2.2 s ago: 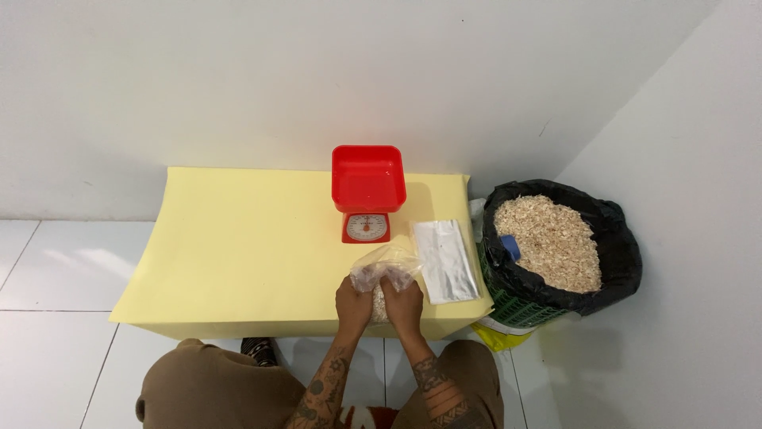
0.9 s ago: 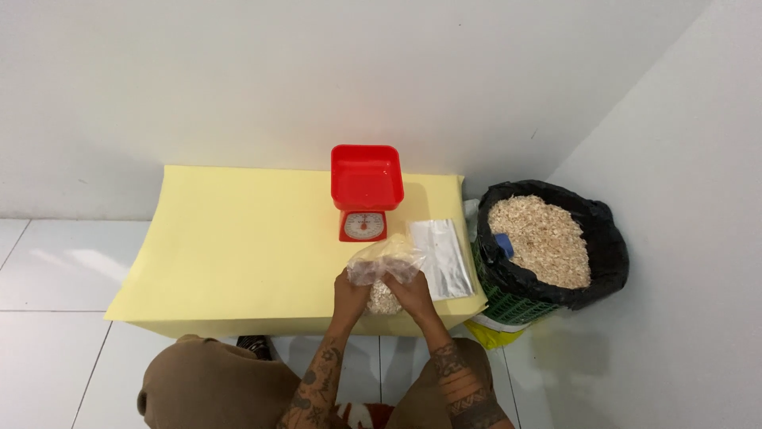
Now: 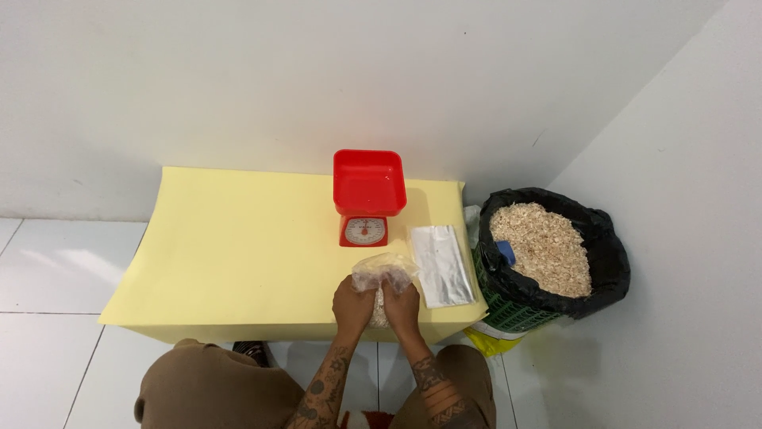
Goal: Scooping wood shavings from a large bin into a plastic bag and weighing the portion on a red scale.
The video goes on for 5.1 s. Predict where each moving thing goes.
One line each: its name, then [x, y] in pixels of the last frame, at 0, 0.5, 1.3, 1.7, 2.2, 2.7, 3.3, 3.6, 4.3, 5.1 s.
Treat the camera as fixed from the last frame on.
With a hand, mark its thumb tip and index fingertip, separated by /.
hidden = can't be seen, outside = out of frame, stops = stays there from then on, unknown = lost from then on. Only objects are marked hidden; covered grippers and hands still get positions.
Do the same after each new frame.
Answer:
right hand: [382, 280]/[386, 279] [379, 283]/[383, 290] [380, 279]/[383, 283] [379, 281]/[385, 283] [379, 277]/[387, 279] [378, 280]/[387, 283] [375, 276]/[388, 281] [362, 277]/[386, 287] [373, 283]/[383, 290] [378, 280]/[385, 283]

